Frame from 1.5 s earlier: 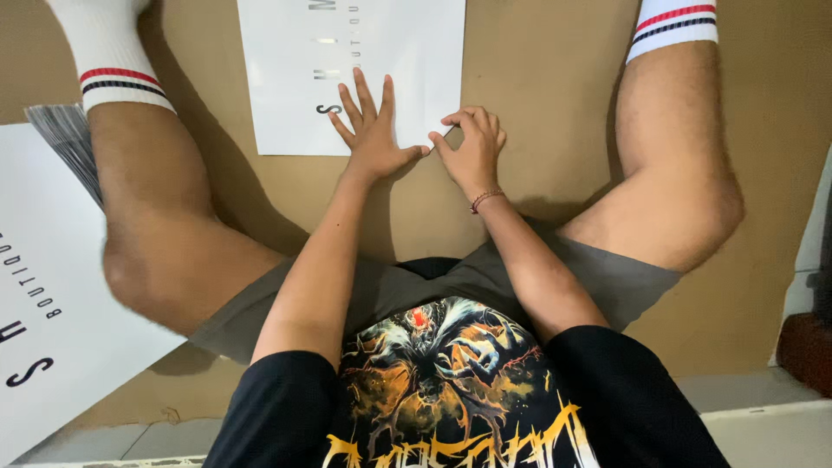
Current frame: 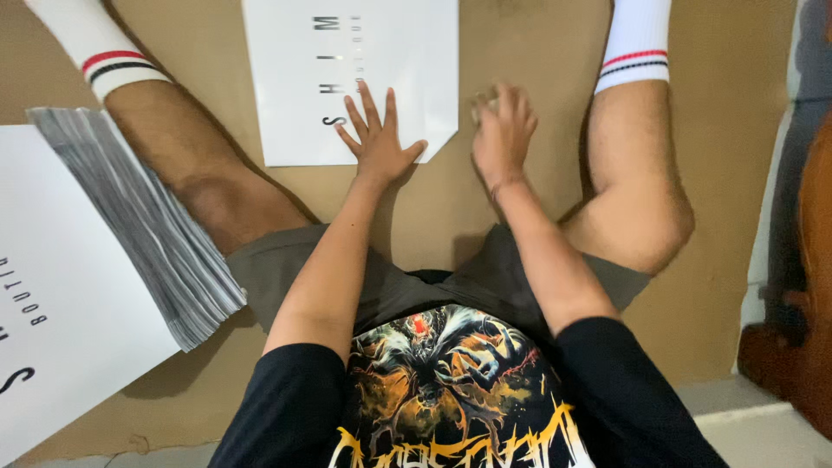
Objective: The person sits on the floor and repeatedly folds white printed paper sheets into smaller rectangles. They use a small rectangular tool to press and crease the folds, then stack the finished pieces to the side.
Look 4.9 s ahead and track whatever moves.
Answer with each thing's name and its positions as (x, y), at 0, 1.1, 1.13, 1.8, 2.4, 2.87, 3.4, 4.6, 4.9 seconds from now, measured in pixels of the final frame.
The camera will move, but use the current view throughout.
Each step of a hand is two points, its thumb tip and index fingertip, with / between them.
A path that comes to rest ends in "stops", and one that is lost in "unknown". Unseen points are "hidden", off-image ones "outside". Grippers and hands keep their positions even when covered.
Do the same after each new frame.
white printed paper bag: (354, 62) (400, 34) (400, 38) (387, 17) (404, 45) (448, 53) (362, 60) (357, 66) (355, 65)
small pale rectangular creasing tool: (484, 101) hidden hidden hidden (500, 111) stops
left hand: (426, 144)/(390, 90) (393, 161)/(403, 102) (397, 161)/(408, 103) (341, 178)/(332, 155) (404, 191)/(385, 135) (450, 174)/(449, 108) (340, 112)/(286, 98) (440, 131)/(442, 98) (448, 138)/(437, 100)
right hand: (481, 116)/(476, 104) (475, 154)/(485, 98) (478, 154)/(483, 105) (478, 144)/(456, 127) (479, 163)/(467, 134) (501, 149)/(478, 133) (458, 135)/(462, 134) (459, 151)/(457, 139) (503, 124)/(502, 102)

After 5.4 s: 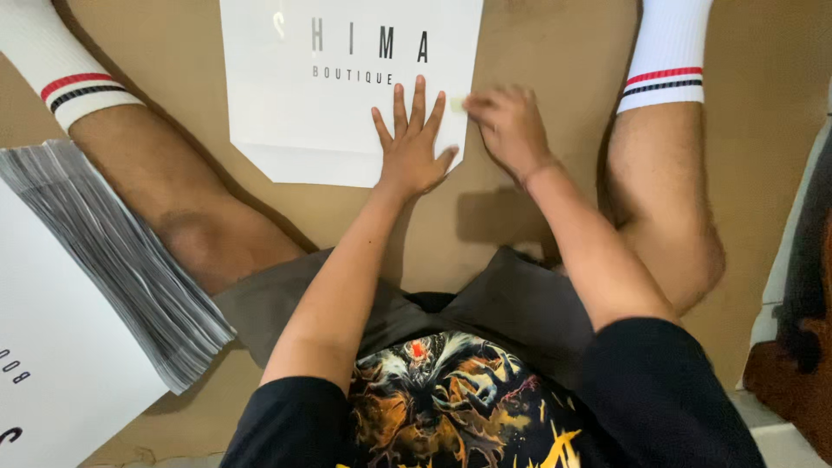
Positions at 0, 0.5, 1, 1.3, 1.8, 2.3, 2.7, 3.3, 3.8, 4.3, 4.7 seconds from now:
white printed paper bag: (351, 62) (350, 61) (405, 57) (400, 66) (423, 60) (379, 73) (385, 79) (380, 91) (401, 90) (401, 94) (402, 108)
small pale rectangular creasing tool: (465, 104) (419, 210) (458, 210) (458, 210) (458, 210) (458, 210) (478, 141) (492, 8) (384, 222) hidden hidden
left hand: (455, 148)/(442, 92) (380, 122)/(377, 88) (321, 169)/(319, 126) (310, 115)/(271, 96) (380, 102)/(337, 63) (369, 124)/(347, 98) (366, 102)/(341, 106) (359, 134)/(349, 149) (372, 125)/(357, 137) (387, 165)/(361, 108) (336, 177)/(326, 147)
right hand: (475, 112)/(461, 108) (431, 211)/(422, 206) (515, 133)/(497, 107) (506, 103)/(533, 81) (480, 107)/(523, 80) (464, 194)/(459, 170) (482, 150)/(481, 143) (497, 22)/(491, 12) (395, 235)/(386, 229) (520, 127)/(515, 113) (511, 95)/(510, 58)

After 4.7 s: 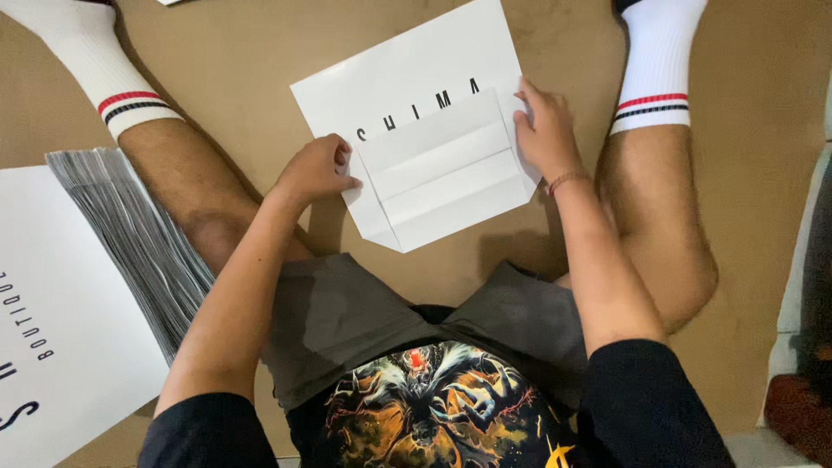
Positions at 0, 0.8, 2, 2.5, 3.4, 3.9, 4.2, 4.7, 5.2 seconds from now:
white printed paper bag: (419, 124) (417, 105) (413, 88) (407, 78) outside outside stops
white printed paper bag: (55, 325) (55, 325) (55, 325) (55, 325) (55, 325) outside outside (94, 187) (419, 136)
left hand: (355, 188)/(347, 160) (354, 198)/(337, 165) (392, 168)/(347, 121) (328, 128)/(289, 108) outside outside outside outside (330, 123)/(315, 80)
right hand: (522, 115)/(522, 81) (497, 210)/(509, 168) (451, 163)/(469, 121) (502, 171)/(509, 116) (487, 147)/(496, 131) (461, 158)/(467, 146) (324, 206)/(310, 191) (277, 95)/(287, 58) (514, 105)/(524, 89)

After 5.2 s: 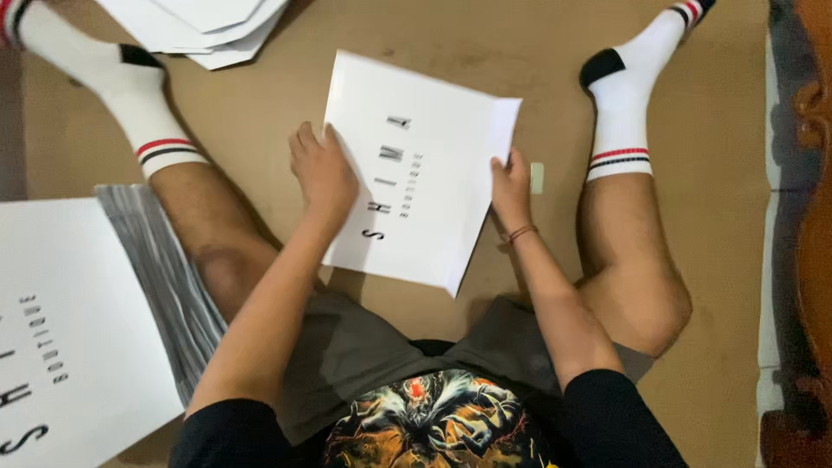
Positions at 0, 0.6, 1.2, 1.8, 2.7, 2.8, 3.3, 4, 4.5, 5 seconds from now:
white printed paper bag: (413, 179) (373, 228) (373, 226) (365, 219) (364, 220) (364, 210) (413, 116) (436, 143) (439, 141) (426, 157)
small pale rectangular creasing tool: (537, 178) (537, 178) (537, 178) (527, 182) (509, 189) (507, 190) (495, 194) stops
left hand: (337, 167)/(327, 131) (446, 193)/(458, 165) (443, 179)/(467, 162) (449, 190)/(459, 164) (462, 195)/(454, 193) (464, 183)/(460, 164) (498, 299)/(492, 181) (428, 254)/(464, 204) (388, 247)/(380, 233) (411, 272)/(422, 242)
right hand: (495, 157)/(503, 144) (473, 177)/(478, 174) (483, 191)/(467, 178) (530, 190)/(520, 180) (477, 211)/(471, 191) (472, 189)/(474, 183) (488, 261)/(516, 183) (517, 239)/(534, 216) (502, 245)/(499, 235) (488, 260)/(467, 243)

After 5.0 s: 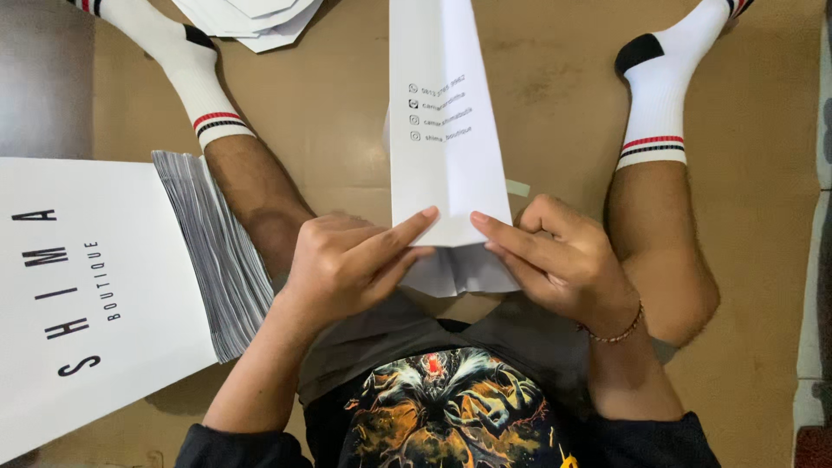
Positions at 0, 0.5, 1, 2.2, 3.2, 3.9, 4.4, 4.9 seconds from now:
white printed paper bag: (445, 143) (463, 128) (396, 131) (384, 130) (391, 127) (417, 127) (404, 145) (411, 147)
small pale rectangular creasing tool: (517, 189) (517, 189) (517, 189) (517, 189) (464, 203) (468, 231) stops
left hand: (419, 246)/(431, 216) (462, 233)/(462, 217) (460, 180)/(431, 178) (452, 188)/(451, 165) (462, 185)/(462, 158) (422, 201)/(412, 196) (457, 215)/(428, 163) (460, 231)/(432, 163)
right hand: (495, 239)/(474, 220) (490, 226)/(474, 214) (473, 195)/(477, 194) (476, 191)/(469, 192) (465, 212)/(461, 210) (436, 213)/(452, 202) (478, 219)/(466, 216) (465, 219)/(475, 212)

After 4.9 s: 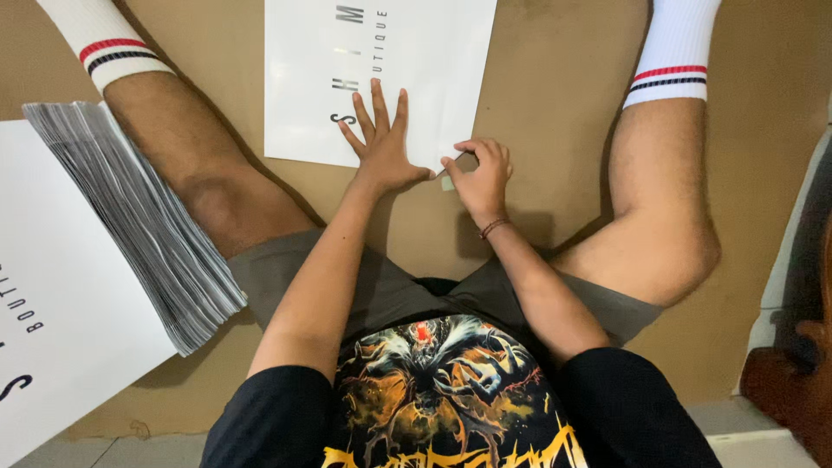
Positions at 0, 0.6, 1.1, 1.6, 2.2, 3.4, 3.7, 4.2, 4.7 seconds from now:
white printed paper bag: (373, 68) (372, 63) (370, 61) (364, 73) (366, 62) (382, 42) (404, 31) (460, 30) (390, 39)
small pale rectangular creasing tool: (449, 183) (449, 183) (449, 183) (456, 181) (471, 126) (548, 164) (548, 164) hidden hidden
left hand: (439, 176)/(402, 90) (451, 171)/(401, 87) (440, 147)/(399, 85) (437, 145)/(397, 84) (443, 136)/(399, 74) (471, 244)/(422, 153) (386, 204)/(396, 161) (406, 208)/(437, 197) (363, 215)/(311, 215)
right hand: (444, 160)/(455, 151) (444, 158)/(456, 150) (443, 156)/(455, 149) (463, 184)/(462, 179) (470, 129)/(483, 135) (491, 231)/(469, 152) (453, 215)/(470, 175) (544, 131)/(573, 175) (503, 179)/(479, 171)

